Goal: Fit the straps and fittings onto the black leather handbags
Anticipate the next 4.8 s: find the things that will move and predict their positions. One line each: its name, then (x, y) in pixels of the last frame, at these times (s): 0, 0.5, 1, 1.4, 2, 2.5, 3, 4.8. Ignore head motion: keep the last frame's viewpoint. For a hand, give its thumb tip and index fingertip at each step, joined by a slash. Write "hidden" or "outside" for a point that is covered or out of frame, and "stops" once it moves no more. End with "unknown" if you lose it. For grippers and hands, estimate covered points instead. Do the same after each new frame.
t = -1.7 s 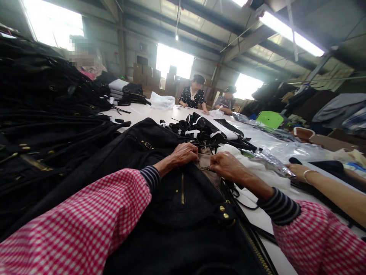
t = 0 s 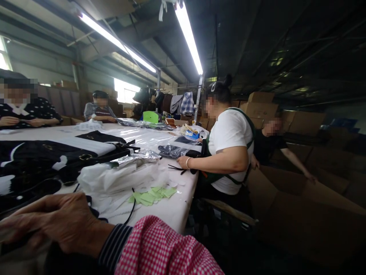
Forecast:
small metal clasp fitting: hidden (17, 243) outside outside outside outside hidden hidden

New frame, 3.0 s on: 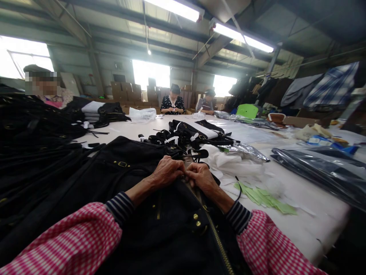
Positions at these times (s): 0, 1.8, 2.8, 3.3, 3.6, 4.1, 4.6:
black leather handbag with gold zippers: (152, 215) (156, 217) (172, 198) (170, 213) (171, 207) (166, 209) (168, 213)
left hand: (182, 172)/(183, 174) (181, 157)/(176, 150) (191, 130)/(186, 133) (191, 133)/(187, 136) (189, 131)/(185, 133) (178, 141)/(175, 143) (181, 139)/(176, 140)
right hand: (185, 173)/(187, 176) (180, 171)/(180, 170) (192, 135)/(193, 141) (201, 146)/(200, 149) (194, 140)/(193, 140) (203, 168)/(198, 171) (217, 188)/(209, 190)

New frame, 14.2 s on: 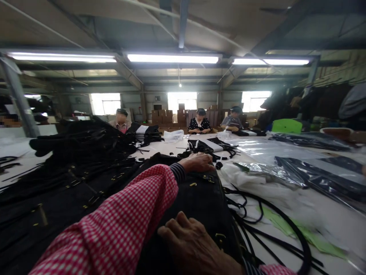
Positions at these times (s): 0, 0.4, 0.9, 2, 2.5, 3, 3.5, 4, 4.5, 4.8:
black leather handbag with gold zippers: (183, 206) (191, 204) (194, 208) (181, 226) (173, 235) (190, 223) (174, 231) (165, 217) (185, 228) (191, 242)
left hand: (215, 169)/(210, 164) (216, 177)/(212, 176) (211, 164)/(211, 166) (213, 160)/(211, 156) (214, 170)/(214, 169) outside outside unknown
right hand: (166, 253)/(159, 234) (168, 249)/(169, 244) (213, 171)/(215, 171) (225, 175)/(224, 174) outside outside outside (226, 182)/(223, 182) (234, 188)/(230, 184) outside

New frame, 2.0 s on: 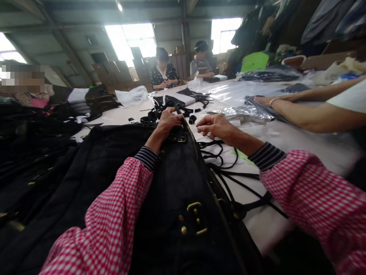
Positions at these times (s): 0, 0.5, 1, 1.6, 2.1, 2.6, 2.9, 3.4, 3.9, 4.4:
black leather handbag with gold zippers: (160, 195) (152, 207) (148, 227) (114, 264) (135, 198) (125, 264) outside outside (128, 233) (147, 249)
left hand: (183, 115)/(180, 111) (186, 126)/(186, 126) outside unknown
right hand: (199, 130)/(197, 129) (254, 237)/(251, 245) outside outside (200, 138)/(198, 138) (210, 143)/(206, 139) unknown

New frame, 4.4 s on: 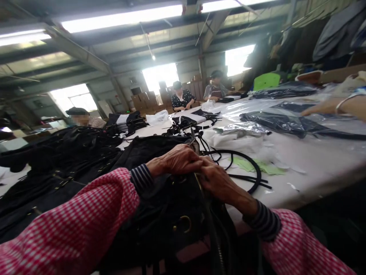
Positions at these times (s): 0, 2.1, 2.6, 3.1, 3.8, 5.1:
black leather handbag with gold zippers: (160, 195) (144, 192) (94, 68) (145, 176) (161, 187) (164, 176)
left hand: (203, 163)/(188, 167) (58, 204)/(78, 197) outside (104, 129)/(98, 133) (197, 130)/(198, 134) unknown
right hand: (197, 177)/(193, 178) (200, 170)/(187, 167) unknown

